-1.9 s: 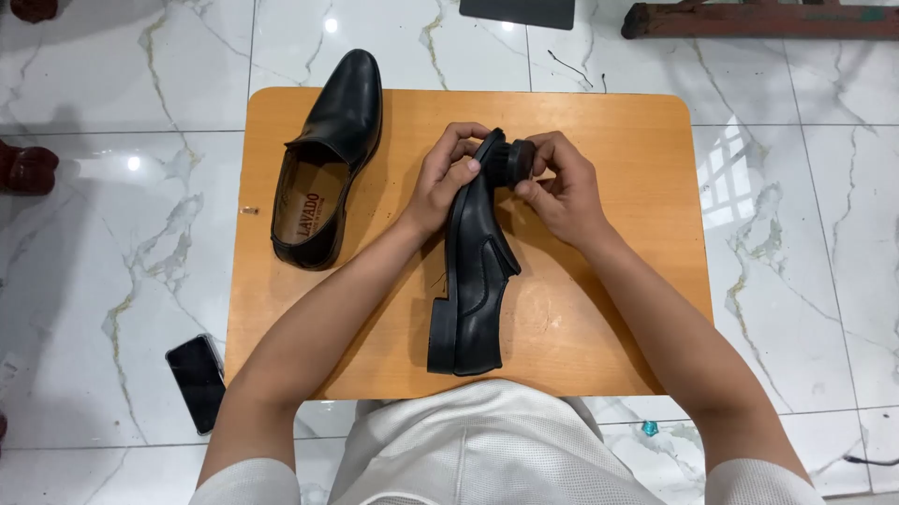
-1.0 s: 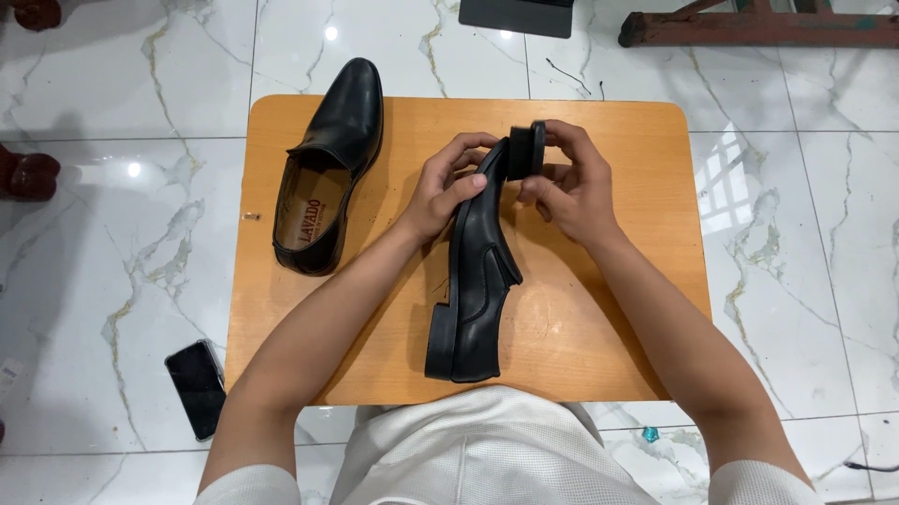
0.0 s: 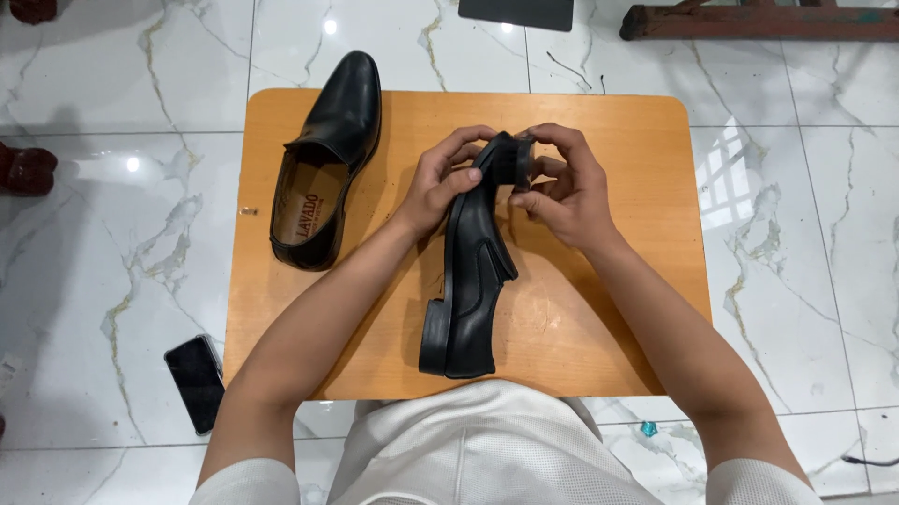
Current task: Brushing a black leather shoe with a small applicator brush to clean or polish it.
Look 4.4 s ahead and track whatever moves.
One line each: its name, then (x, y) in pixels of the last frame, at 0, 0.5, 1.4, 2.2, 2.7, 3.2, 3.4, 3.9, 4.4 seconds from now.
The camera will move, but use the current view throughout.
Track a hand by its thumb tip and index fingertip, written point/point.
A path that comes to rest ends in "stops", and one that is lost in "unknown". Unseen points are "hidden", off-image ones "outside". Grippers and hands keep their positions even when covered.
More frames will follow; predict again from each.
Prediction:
small black shoe brush: (515, 163) (527, 140) (521, 150) (523, 150) (522, 148) (518, 156) (521, 150) (512, 167) (521, 149)
right hand: (508, 195)/(535, 132) (524, 164)/(543, 118) (516, 173)/(538, 125) (513, 177)/(540, 124) (517, 172)/(538, 122) (510, 182)/(535, 127) (512, 174)/(534, 121) (504, 185)/(527, 135) (512, 174)/(538, 119)

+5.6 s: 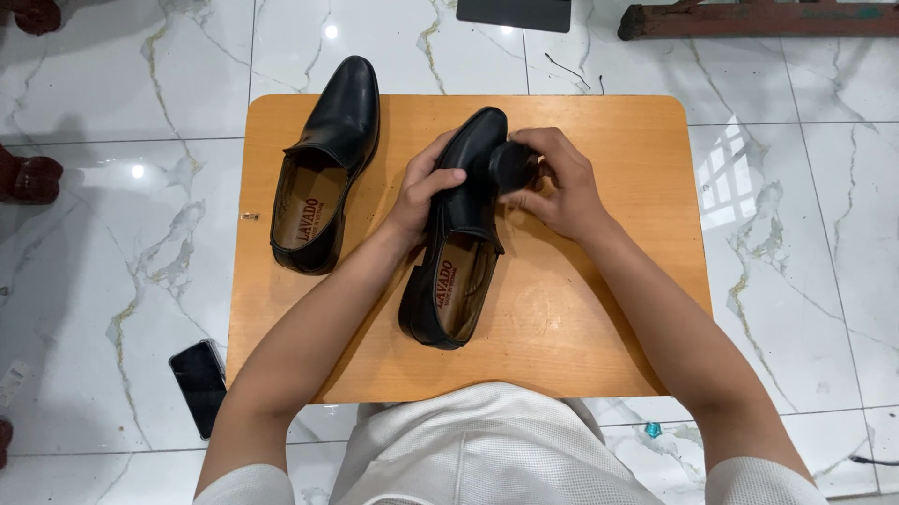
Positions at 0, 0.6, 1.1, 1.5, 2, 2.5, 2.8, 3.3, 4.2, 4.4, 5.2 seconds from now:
black leather loafer: (458, 231) (455, 226) (455, 229) (455, 229) (454, 227) (455, 233) (459, 247) (464, 260) (460, 258) (469, 255) (470, 247)
small black shoe brush: (511, 167) (501, 191) (506, 180) (523, 145) (505, 190) (529, 146) (527, 150) (528, 140) (527, 157) (524, 152) (521, 142)
left hand: (464, 171)/(476, 127) (453, 177)/(463, 122) (454, 181)/(468, 124) (460, 184)/(475, 126) (457, 180)/(471, 123) (464, 189)/(487, 121) (459, 174)/(489, 158) (473, 166)/(509, 162) (472, 167)/(509, 151) (469, 165)/(504, 144) (464, 165)/(491, 148)
right hand: (498, 196)/(514, 136) (495, 219)/(504, 162) (496, 203)/(510, 157) (514, 159)/(532, 136) (489, 216)/(510, 165) (527, 166)/(543, 133) (527, 164)/(539, 137) (528, 156)/(539, 136) (532, 175)/(542, 131) (524, 171)/(538, 126) (522, 165)/(545, 109)

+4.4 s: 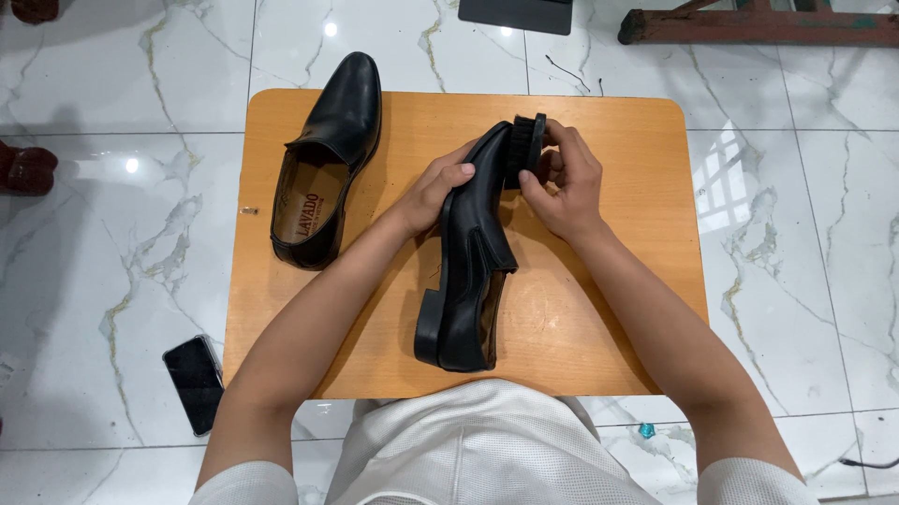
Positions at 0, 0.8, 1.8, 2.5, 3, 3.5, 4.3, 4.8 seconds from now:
small black shoe brush: (527, 149) (524, 138) (523, 143) (518, 146) (514, 157) (509, 162) (501, 169) (497, 193)
left hand: (473, 161)/(508, 141) (467, 161)/(494, 145) (465, 160)/(495, 145) (459, 154)/(493, 139) (449, 150)/(486, 131) (445, 147)/(479, 121) (450, 147)/(482, 124) (449, 149)/(483, 130)
right hand: (526, 168)/(541, 124) (525, 162)/(549, 106) (517, 164)/(542, 100) (511, 171)/(530, 114) (506, 182)/(526, 116) (508, 192)/(516, 123) (510, 187)/(506, 155) (514, 215)/(498, 161)

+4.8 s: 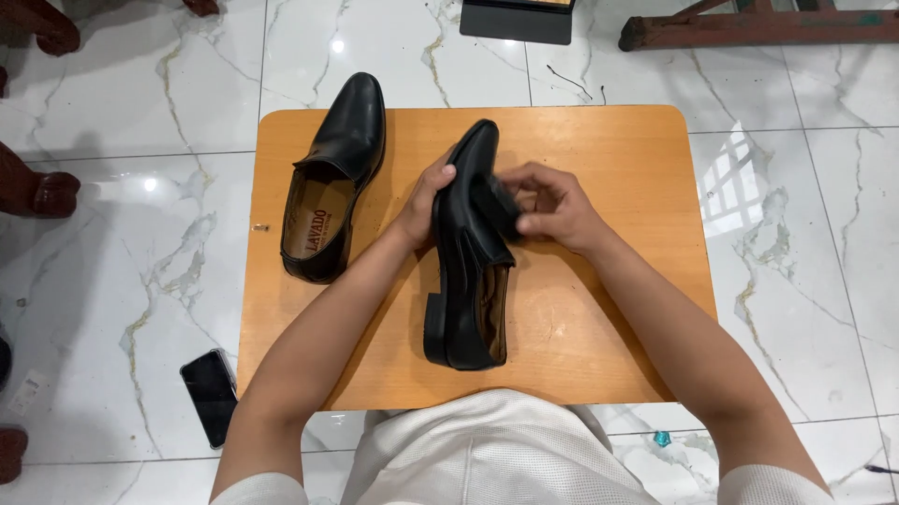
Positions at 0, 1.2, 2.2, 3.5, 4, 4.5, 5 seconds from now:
black leather loafer: (468, 248) (478, 253) (473, 256) (470, 258) (473, 257) (453, 265) (455, 265)
small black shoe brush: (497, 205) (523, 158) (513, 164) (504, 191) (519, 163) (501, 205) (500, 211)
left hand: (450, 163)/(483, 144) (469, 168)/(495, 150) (467, 170)/(492, 154) (470, 169)/(497, 158) (483, 167)/(490, 139) (468, 158)/(490, 144) (468, 155)/(490, 144)
right hand: (515, 226)/(499, 174) (519, 184)/(532, 128) (517, 194)/(524, 134) (502, 223)/(510, 157) (520, 190)/(529, 137) (496, 243)/(503, 173) (506, 244)/(486, 178)

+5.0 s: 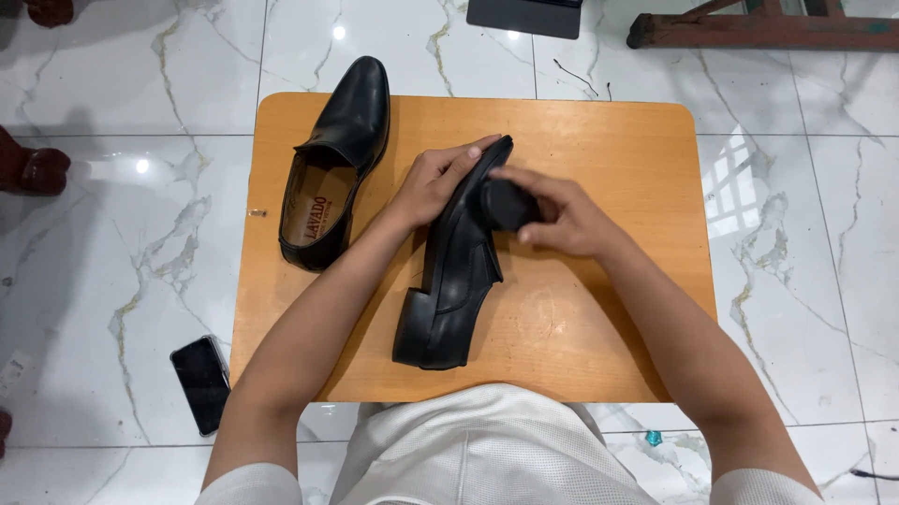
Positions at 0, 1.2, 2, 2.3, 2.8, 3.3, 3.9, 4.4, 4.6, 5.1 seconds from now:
small black shoe brush: (508, 205) (520, 188) (518, 202) (520, 190) (519, 167) (532, 163) (534, 146) (523, 225) (527, 201) (514, 243)
left hand: (478, 145)/(500, 135) (485, 147)/(505, 135) (487, 149)/(507, 135) (488, 148)/(507, 134) (484, 147)/(504, 136) (489, 149)/(508, 137) (484, 149)/(502, 138) (483, 154)/(498, 139) (482, 172)/(497, 137) (496, 176)/(501, 142)
right hand: (513, 239)/(494, 170) (533, 187)/(524, 172) (536, 200)/(525, 189) (539, 189)/(527, 181) (545, 168)/(508, 170) (550, 156)/(545, 192) (556, 138)/(541, 181) (527, 224)/(522, 224) (540, 204)/(530, 213) (514, 246)/(519, 232)

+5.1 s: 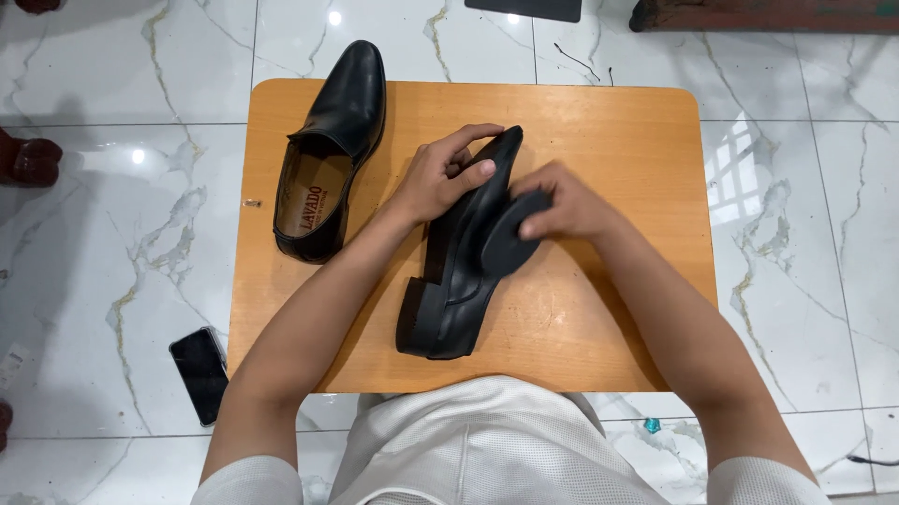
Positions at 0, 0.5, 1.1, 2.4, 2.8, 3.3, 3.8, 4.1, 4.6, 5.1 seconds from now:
black leather loafer: (459, 247) (461, 248) (456, 248) (445, 238) (447, 227) (441, 225) stops
small black shoe brush: (513, 233) (525, 214) (515, 234) (524, 179) (512, 185) (488, 218) (484, 228) (492, 203) (522, 154) (518, 157)
left hand: (494, 164)/(499, 128) (497, 168)/(500, 133) (493, 183)/(500, 132) (468, 171)/(503, 121) (446, 157)/(497, 123) (442, 153)/(492, 123) (440, 144)/(492, 123) (436, 129)/(505, 116) (457, 160)/(476, 149) (461, 169)/(478, 154)
right hand: (513, 236)/(518, 221) (518, 207)/(532, 209) (509, 219)/(520, 231) (540, 151)/(548, 194) (526, 154)/(539, 199) (503, 254)/(514, 213) (481, 280)/(512, 228) (472, 252)/(516, 202) (498, 189)/(550, 163) (496, 201)/(541, 166)

